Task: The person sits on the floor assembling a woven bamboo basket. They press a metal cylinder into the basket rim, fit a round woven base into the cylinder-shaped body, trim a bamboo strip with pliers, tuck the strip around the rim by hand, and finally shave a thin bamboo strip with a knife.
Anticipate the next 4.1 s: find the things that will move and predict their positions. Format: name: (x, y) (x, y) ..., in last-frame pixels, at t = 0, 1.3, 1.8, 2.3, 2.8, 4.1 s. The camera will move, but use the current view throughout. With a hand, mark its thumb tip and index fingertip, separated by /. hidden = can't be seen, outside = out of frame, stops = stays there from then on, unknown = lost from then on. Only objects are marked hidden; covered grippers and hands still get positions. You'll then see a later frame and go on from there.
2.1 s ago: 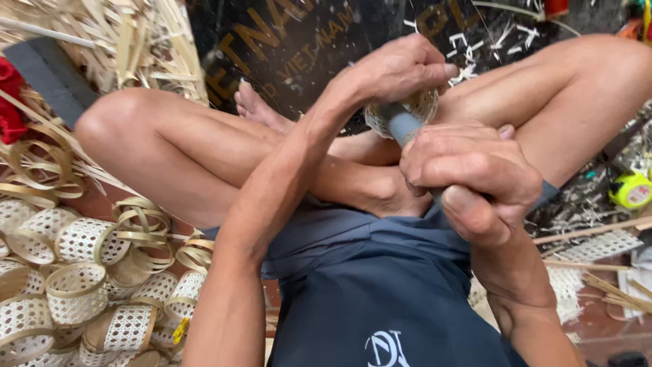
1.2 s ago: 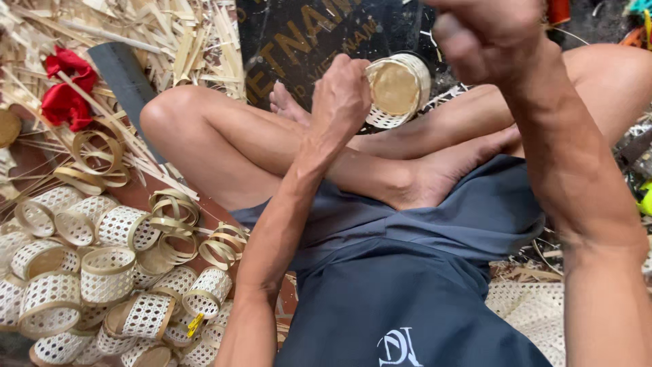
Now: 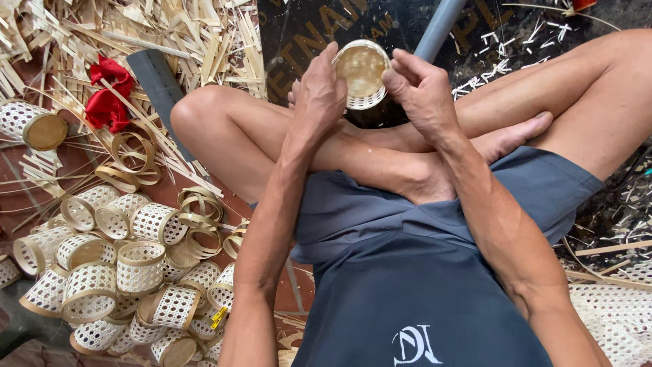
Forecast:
small woven bamboo basket: (361, 74) (368, 91) (362, 131) (373, 141) (370, 158) (387, 96)
left hand: (339, 77)/(332, 44) (337, 92)/(349, 62) (355, 164)/(334, 80) (372, 153)/(339, 119) (368, 163)/(343, 139) (366, 81)/(369, 60)
right hand: (385, 75)/(391, 53) (415, 87)/(406, 38) (394, 154)/(383, 140) (396, 145)/(376, 111) (386, 154)/(378, 123) (378, 69)/(370, 56)

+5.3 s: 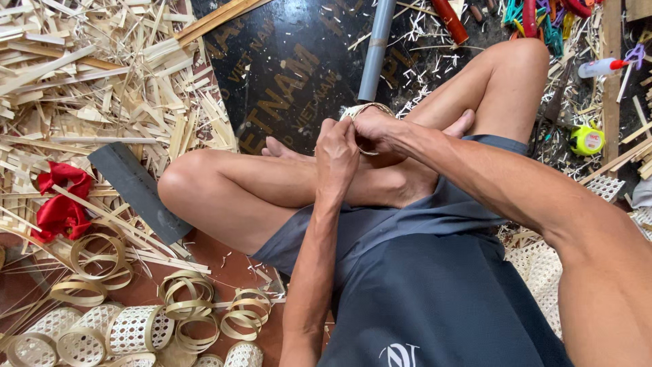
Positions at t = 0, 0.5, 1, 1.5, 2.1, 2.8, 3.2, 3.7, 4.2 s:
thin curved bamboo strip: (371, 105) (368, 103) (370, 105) (428, 175) (359, 164) (323, 168) (305, 171) (305, 173) (304, 178)
dark metal pliers: (483, 9) (483, 9) hidden hidden hidden hidden (412, 115) (383, 157) (381, 160)
left hand: (350, 124)/(352, 122) (349, 124)/(347, 121) (348, 127)/(344, 119) (365, 142)/(359, 128) (386, 164)/(389, 153) (343, 156)/(345, 152) (343, 161)/(342, 151) (354, 165)/(353, 160) (350, 168)/(350, 165)
right hand: (346, 130)/(345, 129) (346, 132)/(342, 130) (370, 140)/(367, 137) (482, 136)/(466, 136) (435, 111)/(424, 105) unknown

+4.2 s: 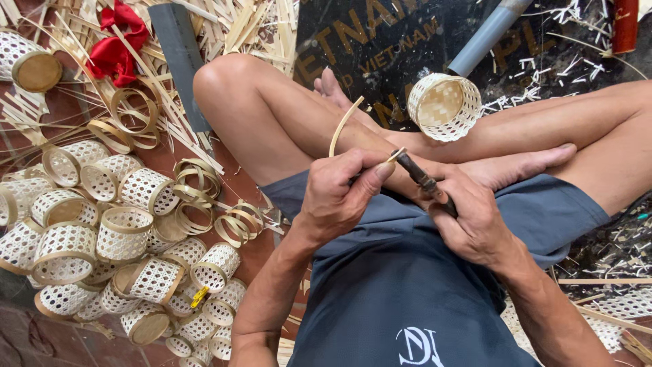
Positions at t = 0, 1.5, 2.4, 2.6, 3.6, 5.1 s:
thin curved bamboo strip: (332, 153) (393, 158) (339, 145) (338, 144) (333, 53) (342, 75)
dark metal pliers: (424, 181) (490, 169) (424, 177) (418, 180) hidden hidden
left hand: (387, 167)/(389, 162) (284, 127)/(315, 82) (385, 163)/(388, 162) (382, 165)/(384, 165) (401, 55)/(393, 50) (424, 89)/(423, 57)
right hand: (440, 209)/(439, 205) (480, 206)/(473, 195) (442, 207)/(439, 203) (432, 214)/(436, 213) unknown

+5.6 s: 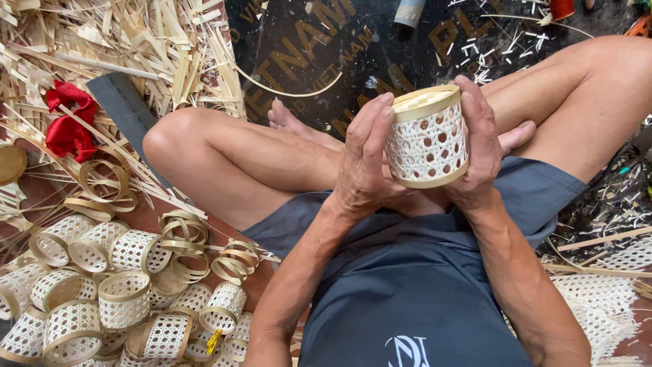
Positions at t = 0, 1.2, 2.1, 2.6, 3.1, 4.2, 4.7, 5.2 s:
small woven bamboo basket: (428, 138) (414, 189) (404, 236) (391, 110) (390, 110) (399, 112) (399, 112) (391, 108)
left hand: (431, 162)/(385, 110) (382, 161)/(389, 144) (365, 195)/(392, 188) (373, 98)/(369, 75) (377, 151)/(370, 146) (373, 121)/(370, 99) (375, 100)/(373, 97) (363, 115)/(361, 109)
right hand: (424, 138)/(471, 98) (439, 171)/(443, 152) (427, 206)/(440, 200) (405, 87)/(409, 80) (411, 140)/(421, 132) (443, 98)/(438, 84) (416, 89)/(416, 87) (421, 100)/(421, 95)

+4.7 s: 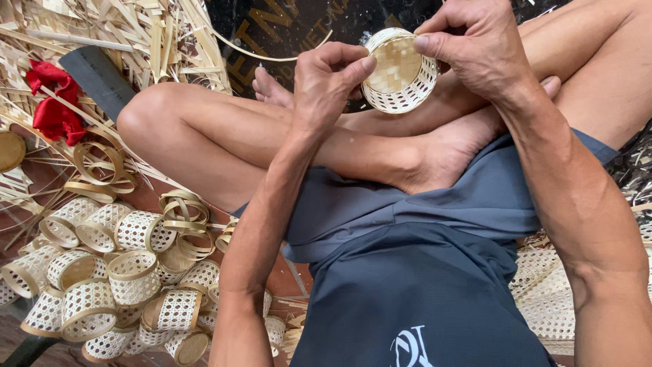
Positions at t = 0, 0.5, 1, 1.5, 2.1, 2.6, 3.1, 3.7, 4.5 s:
small woven bamboo basket: (398, 70) (389, 67) (389, 62) (384, 61) (378, 29) (378, 29) (378, 29) (391, 65) (391, 69)
left hand: (370, 58)/(369, 55) (357, 77)/(356, 70) (365, 86)/(353, 46) (351, 77)/(350, 33) (301, 46)/(302, 39) (301, 48)/(301, 35) (322, 35)/(307, 5) (366, 29)/(371, 22) (392, 37)/(387, 31)
right hand: (418, 40)/(419, 38) (424, 54)/(425, 48) (420, 64)/(430, 42) (419, 55)/(422, 37) unknown

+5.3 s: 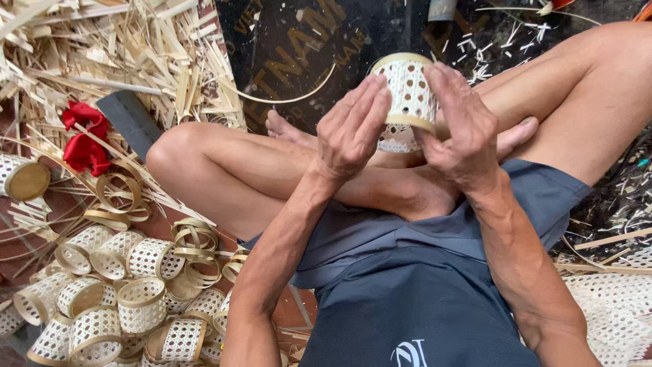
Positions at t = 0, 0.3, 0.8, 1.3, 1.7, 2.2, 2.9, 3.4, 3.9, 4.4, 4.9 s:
small woven bamboo basket: (405, 102) (398, 105) (393, 101) (391, 92) (392, 91) (392, 81) (393, 90) (395, 84) (399, 73) (395, 94) (387, 100)
left hand: (381, 105)/(383, 84) (379, 95)/(380, 75) (376, 77)/(375, 64) (378, 83)/(375, 69) (379, 84)/(373, 79) (377, 70)/(370, 66) (385, 78)/(377, 78) (386, 71)/(375, 76) (386, 57)/(372, 65) (390, 68)/(374, 56) (368, 122)/(356, 110)
right hand: (417, 118)/(435, 71) (419, 94)/(418, 61) (405, 81)/(414, 56) (385, 134)/(381, 95) (388, 140)/(386, 112) (390, 130)/(390, 111) (385, 135)/(395, 127) (387, 134)/(396, 127) (384, 134)/(385, 111) (416, 67)/(418, 66) (413, 113)/(419, 94)

